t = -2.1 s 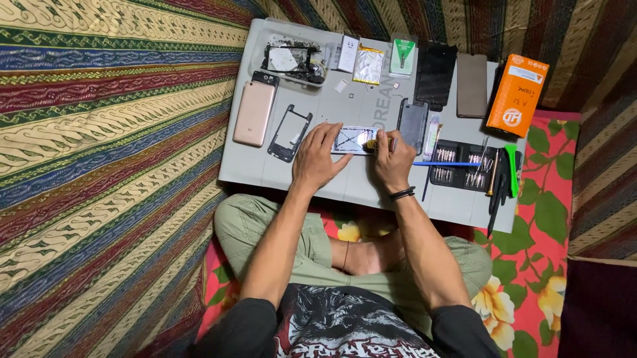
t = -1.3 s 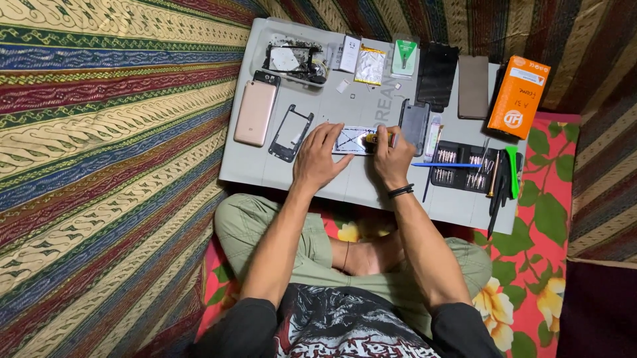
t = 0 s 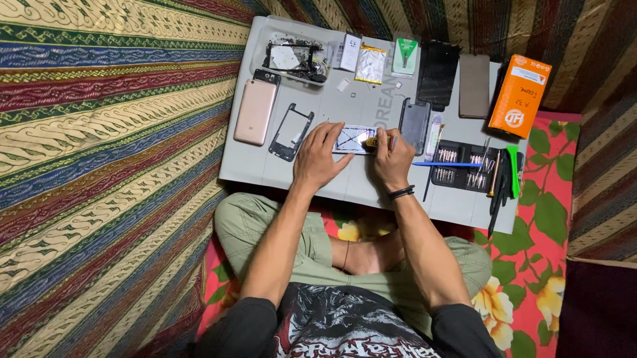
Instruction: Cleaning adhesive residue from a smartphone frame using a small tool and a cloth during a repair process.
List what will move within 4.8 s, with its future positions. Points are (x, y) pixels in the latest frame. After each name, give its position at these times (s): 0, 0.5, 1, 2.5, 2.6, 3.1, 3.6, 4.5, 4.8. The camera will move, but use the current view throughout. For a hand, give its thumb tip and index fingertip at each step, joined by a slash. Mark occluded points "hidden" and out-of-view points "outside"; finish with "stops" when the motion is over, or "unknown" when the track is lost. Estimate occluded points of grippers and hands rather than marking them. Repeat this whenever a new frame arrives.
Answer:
white smartphone frame: (354, 139) (355, 141) (355, 140) (355, 140) (355, 141) (355, 140) (356, 144) (360, 140) (368, 141)
small yellow-handled screwdriver: (377, 142) (379, 143) (375, 139) (373, 141) (373, 141) (373, 141) (379, 139) (392, 137) (401, 136)
left hand: (352, 154)/(343, 123) (353, 153)/(342, 124) (353, 154)/(343, 124) (353, 155)/(344, 124) (353, 155)/(344, 124) (353, 155)/(344, 124) (357, 158)/(344, 125) (366, 171)/(348, 131) (351, 173)/(357, 147)
right hand: (380, 129)/(379, 140) (384, 130)/(381, 141) (378, 128)/(376, 138) (377, 129)/(375, 140) (376, 129)/(375, 140) (376, 130)/(374, 140) (384, 133)/(378, 135) (391, 133)/(391, 135) (404, 133)/(403, 135)

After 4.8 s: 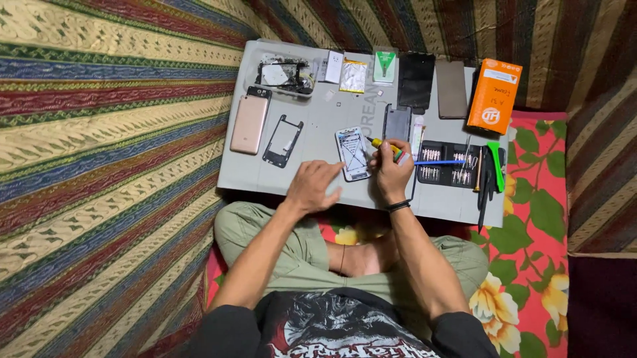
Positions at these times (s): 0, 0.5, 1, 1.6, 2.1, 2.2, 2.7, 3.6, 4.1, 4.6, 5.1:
white smartphone frame: (352, 154) (350, 160) (341, 158) stops
small yellow-handled screwdriver: (383, 146) (385, 151) (377, 153) (371, 151) (369, 149) (369, 149) (369, 151) (369, 154) stops
left hand: (341, 186)/(343, 161) (328, 155)/(354, 130) (325, 174)/(316, 147) stops
right hand: (386, 143)/(386, 145) (386, 147)/(385, 147) (377, 147)/(374, 149) (374, 141)/(370, 149) (373, 139)/(369, 149) (373, 140)/(369, 149) (373, 140)/(370, 150) (373, 142)/(371, 151) stops

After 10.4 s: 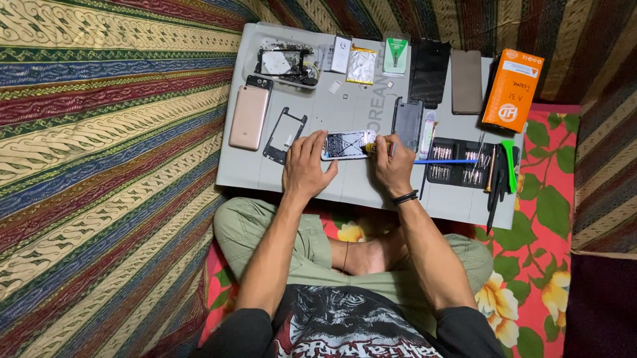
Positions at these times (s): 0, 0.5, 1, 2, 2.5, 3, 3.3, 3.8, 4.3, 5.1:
left hand: (336, 161)/(327, 131) (336, 161)/(327, 131) (336, 161)/(327, 131) (336, 161)/(327, 132) (336, 161)/(328, 131) (337, 161)/(328, 131) (336, 161)/(327, 131) (336, 161)/(327, 132) (337, 162)/(328, 132) (349, 177)/(340, 145)

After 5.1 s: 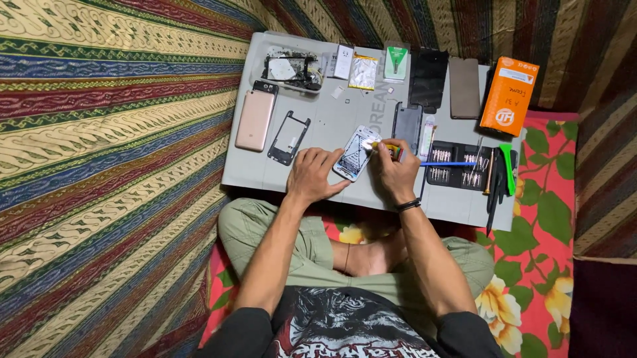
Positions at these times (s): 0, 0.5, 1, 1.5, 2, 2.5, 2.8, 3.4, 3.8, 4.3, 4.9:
right hand: (380, 145)/(381, 145) (388, 142)/(388, 145) stops

